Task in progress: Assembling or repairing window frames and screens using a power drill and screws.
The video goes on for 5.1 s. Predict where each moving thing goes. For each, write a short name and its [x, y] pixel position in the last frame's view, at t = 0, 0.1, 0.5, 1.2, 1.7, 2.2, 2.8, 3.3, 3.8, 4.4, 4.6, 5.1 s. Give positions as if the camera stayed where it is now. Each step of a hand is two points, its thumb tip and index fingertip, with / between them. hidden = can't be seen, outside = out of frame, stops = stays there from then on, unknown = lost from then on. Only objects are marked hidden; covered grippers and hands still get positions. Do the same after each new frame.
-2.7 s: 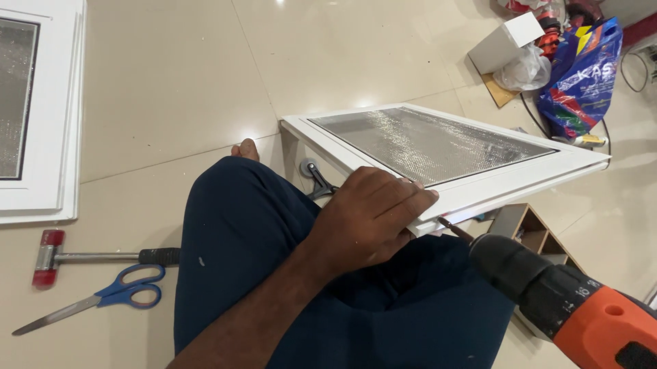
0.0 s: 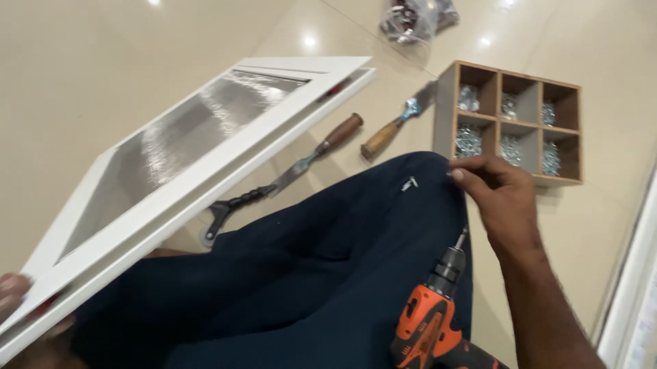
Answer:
white window frame with mesh screen: hidden hidden hidden [179, 164] [21, 204] [28, 206] [77, 178] [114, 184] [122, 188] [143, 198] stops
orange and black cordless drill: [429, 323] [429, 323] [429, 323] [429, 323] [429, 323] [429, 323] [429, 323] [441, 300] [532, 292] [504, 294] [499, 283] [485, 263]
small silver screw: [450, 174] [468, 188] [470, 229] hidden hidden hidden [469, 229] [469, 229] [407, 167] [313, 197] [311, 193] [303, 193]
right hand: [454, 175]/[449, 168] [473, 186]/[472, 174] [474, 220]/[472, 194] [444, 204]/[466, 157] [194, 197]/[176, 161] [205, 214]/[186, 188] [477, 263]/[506, 218] [442, 334]/[457, 276] [460, 327]/[464, 302] [424, 336]/[434, 295] [424, 330]/[433, 293] [419, 324]/[427, 288]

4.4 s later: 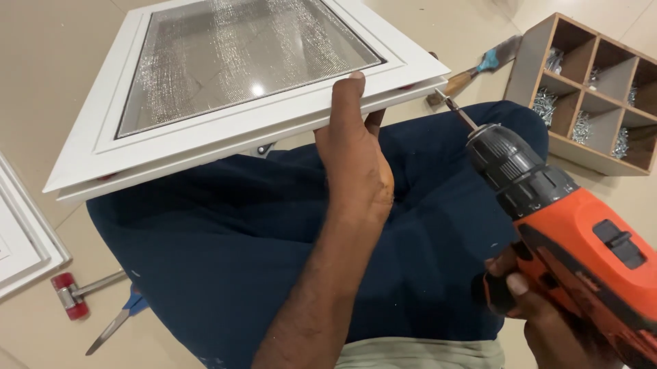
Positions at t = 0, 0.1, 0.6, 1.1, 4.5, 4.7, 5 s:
white window frame with mesh screen: [244, 64] [244, 62] [242, 68] [234, 67] [311, 4] outside [307, 3]
orange and black cordless drill: [585, 251] [581, 240] [575, 216] [572, 219] [454, 285] [481, 282] [481, 282]
small silver screw: [440, 94] [435, 91] [429, 88] [422, 93] hidden hidden hidden
left hand: [354, 80]/[353, 70] [356, 79]/[353, 68] [359, 85]/[355, 73] [346, 83]/[354, 76] [300, 52]/[279, 17] [298, 46]/[281, 12] [315, 48]/[279, 27]
right hand: [509, 269]/[527, 232] [507, 264]/[524, 231] [509, 255]/[525, 222] [514, 259]/[531, 228] [499, 306]/[518, 263] [553, 217]/[557, 185] [535, 128]/[535, 113]

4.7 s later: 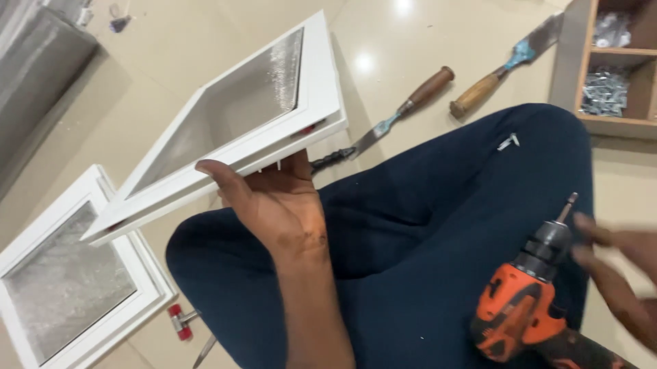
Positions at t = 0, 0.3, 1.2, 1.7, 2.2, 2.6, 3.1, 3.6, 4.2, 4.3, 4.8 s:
white window frame with mesh screen: [226, 115] [228, 122] [231, 123] [238, 120] [235, 122] [222, 135] [237, 141] [254, 138] stops
orange and black cordless drill: [518, 307] [518, 307] [518, 307] [518, 307] [518, 307] [518, 307] [519, 311] [606, 342] [546, 288] [548, 278] [533, 278]
small silver screw: hidden hidden [543, 166] [558, 204] [553, 202] [554, 201] [559, 187] [422, 177] [408, 144] [413, 140] [408, 144]
left hand: [202, 167]/[224, 125] [216, 164]/[230, 132] [225, 165]/[234, 143] [226, 168]/[239, 144] [230, 168]/[245, 146] [243, 167]/[261, 137] [290, 154]/[311, 136] [325, 153]/[338, 140] [328, 151]/[342, 138] [328, 151]/[345, 137] [321, 153]/[343, 136]
right hand: [578, 239]/[579, 200] [517, 147]/[516, 130] [548, 164]/[546, 146] [573, 196]/[571, 184] [559, 206]/[564, 171] [547, 304]/[561, 250] [536, 354]/[559, 288] [536, 363]/[544, 295] [504, 308]/[523, 275] [507, 306]/[529, 276] [506, 313]/[537, 275]

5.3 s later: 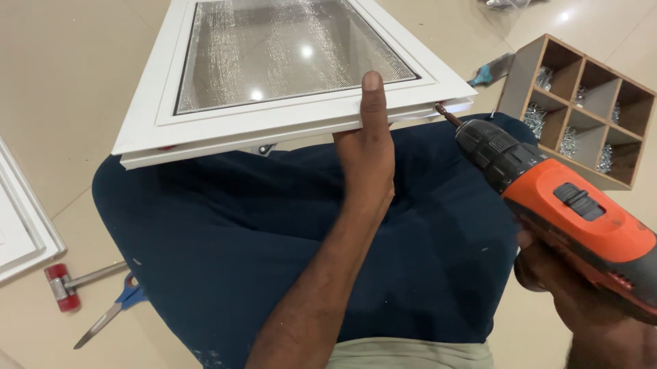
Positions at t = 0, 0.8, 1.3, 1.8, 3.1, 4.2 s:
white window frame with mesh screen: [287, 51] [267, 58] [256, 58] [248, 51] [270, 47] [307, 61]
orange and black cordless drill: [570, 213] [522, 224] [500, 207] hidden [478, 279] [478, 279]
small silver screw: [438, 106] [422, 101] hidden hidden hidden hidden
left hand: [378, 82]/[383, 83] [348, 83]/[365, 80] [338, 85]/[352, 79] [331, 77]/[347, 94] [337, 66]/[329, 74] [395, 88]/[413, 83]
right hand: [538, 247]/[542, 233] [520, 273]/[529, 228] [520, 251]/[521, 199] unknown

